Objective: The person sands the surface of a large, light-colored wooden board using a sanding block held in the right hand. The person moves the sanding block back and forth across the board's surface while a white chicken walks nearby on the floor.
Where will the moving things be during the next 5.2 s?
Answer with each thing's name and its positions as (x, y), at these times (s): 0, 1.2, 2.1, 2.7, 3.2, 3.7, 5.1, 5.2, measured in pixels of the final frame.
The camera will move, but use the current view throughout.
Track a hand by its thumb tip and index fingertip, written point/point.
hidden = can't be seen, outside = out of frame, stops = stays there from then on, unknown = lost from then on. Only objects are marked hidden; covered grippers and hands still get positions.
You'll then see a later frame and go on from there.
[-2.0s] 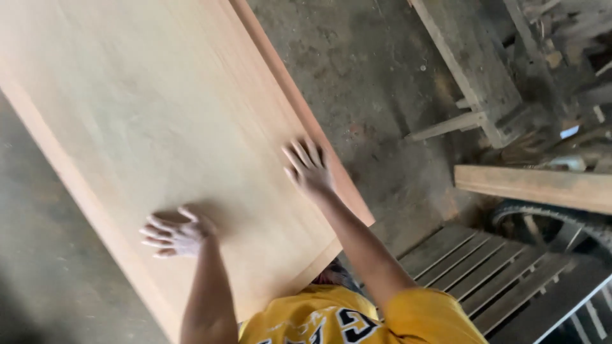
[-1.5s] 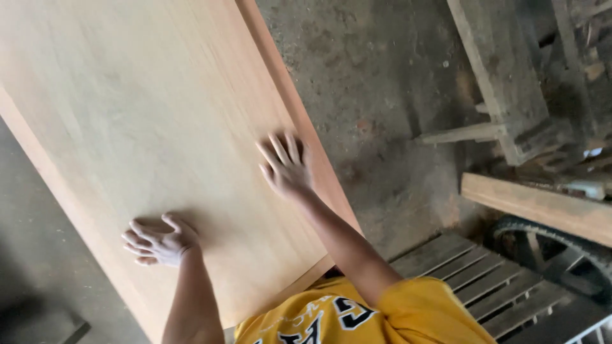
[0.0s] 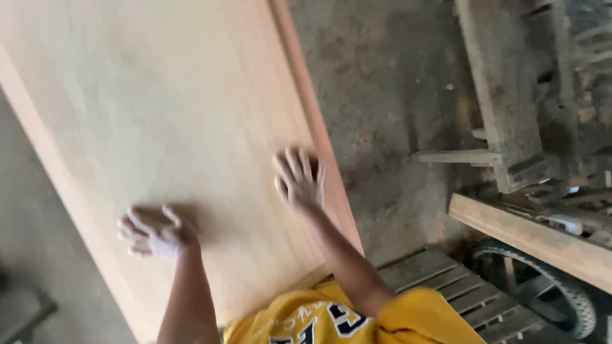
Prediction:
small brown sandpaper piece: (296, 166) (295, 144) (292, 138) (297, 173) (286, 150) (282, 152) (260, 115) (246, 133)
right hand: (277, 174)/(272, 152) (273, 158)/(266, 137) (262, 150)/(282, 123) (294, 165)/(304, 141) (274, 164)/(280, 137) (267, 170)/(266, 143) (246, 121)/(260, 97) (231, 150)/(237, 127)

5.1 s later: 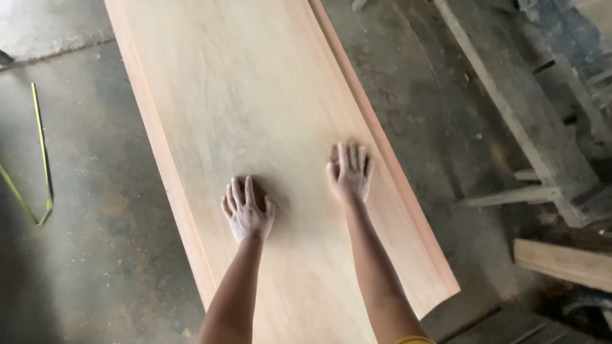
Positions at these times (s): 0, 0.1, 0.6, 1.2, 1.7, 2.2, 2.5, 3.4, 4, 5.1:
small brown sandpaper piece: (344, 156) (335, 170) (308, 171) (341, 170) (362, 126) (323, 94) (330, 84) (355, 115) (355, 128) (363, 137)
left hand: (268, 198)/(248, 176) (268, 199)/(245, 177) (312, 226)/(319, 196) (344, 216)/(351, 179) (360, 154)/(364, 138) (337, 119)/(337, 106) (340, 109)/(348, 87) (355, 137)/(369, 107) (359, 158)/(368, 125) (359, 168)/(378, 144)
right hand: (332, 162)/(344, 141) (321, 187)/(328, 167) (309, 184)/(316, 158) (365, 241)/(382, 237) (359, 252)/(377, 248) (361, 249)/(380, 249) (361, 259)/(378, 256) (362, 254)/(380, 252) (360, 253)/(380, 250) (356, 256)/(379, 252)

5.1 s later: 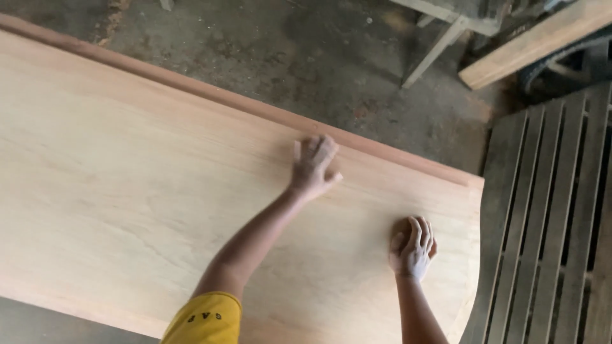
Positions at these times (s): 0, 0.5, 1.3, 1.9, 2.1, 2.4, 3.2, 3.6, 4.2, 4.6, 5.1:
small brown sandpaper piece: (315, 148) (296, 150) (250, 129) (279, 133) (346, 173) (278, 129) (325, 158) (317, 165) (358, 171) (316, 135) (259, 142)
left hand: (335, 174)/(331, 143) (325, 176)/(314, 143) (290, 147)/(267, 118) (309, 162)/(310, 140) (352, 204)/(358, 171) (310, 149)/(299, 123) (333, 178)/(335, 150) (339, 194)/(330, 157) (371, 200)/(366, 164) (347, 164)/(332, 128) (296, 159)/(275, 129)

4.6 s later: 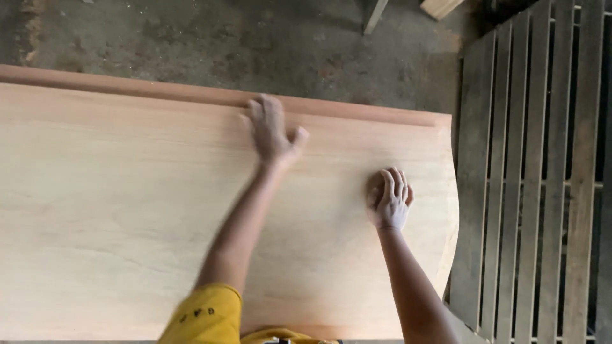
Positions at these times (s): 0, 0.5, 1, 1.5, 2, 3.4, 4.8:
small brown sandpaper piece: (265, 111) (206, 133) (188, 119) (194, 121) (159, 123) (220, 135) (252, 115)
left hand: (305, 134)/(279, 99) (250, 140)/(219, 115) (236, 130)/(208, 104) (244, 126)/(220, 103) (205, 132)/(183, 115) (247, 151)/(235, 124) (278, 128)/(269, 107)

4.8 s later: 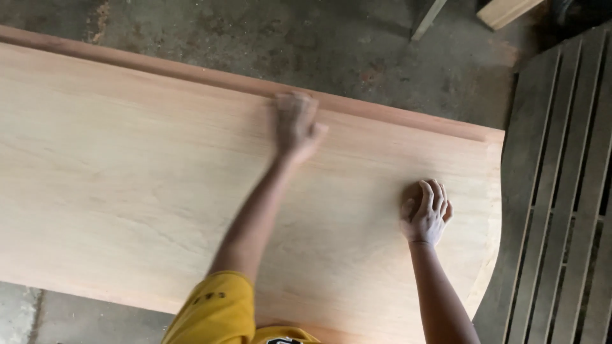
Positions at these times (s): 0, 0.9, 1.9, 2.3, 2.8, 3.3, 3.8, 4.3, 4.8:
small brown sandpaper piece: (294, 106) (207, 94) (203, 101) (336, 156) (300, 137) (285, 131) (264, 126) (291, 132) (230, 102)
left hand: (318, 121)/(312, 99) (237, 103)/(223, 83) (247, 115)/(224, 89) (350, 192)/(349, 150) (325, 169)/(310, 130) (318, 162)/(298, 125) (304, 149)/(277, 118) (321, 148)/(303, 121) (270, 114)/(245, 89)

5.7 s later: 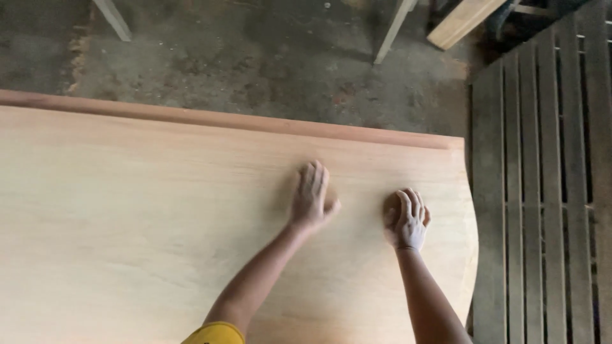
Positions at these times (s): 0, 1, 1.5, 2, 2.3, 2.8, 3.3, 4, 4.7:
small brown sandpaper piece: (312, 177) (301, 166) (309, 156) (283, 146) (270, 165) (288, 160) (279, 166) (218, 136) (222, 167)
left hand: (334, 203)/(323, 172) (328, 185)/(315, 162) (338, 177)/(325, 148) (318, 166)/(301, 138) (298, 187)/(287, 160) (304, 182)/(303, 158) (159, 221)/(122, 229) (159, 225)/(119, 230) (157, 222)/(116, 228)
right hand: (390, 213)/(399, 192) (391, 215)/(399, 194) (390, 216)/(399, 194) (391, 215)/(399, 194) (392, 216)/(400, 194) (393, 212)/(401, 195) (278, 180)/(277, 155) (218, 147)/(213, 125) (227, 183)/(221, 158)

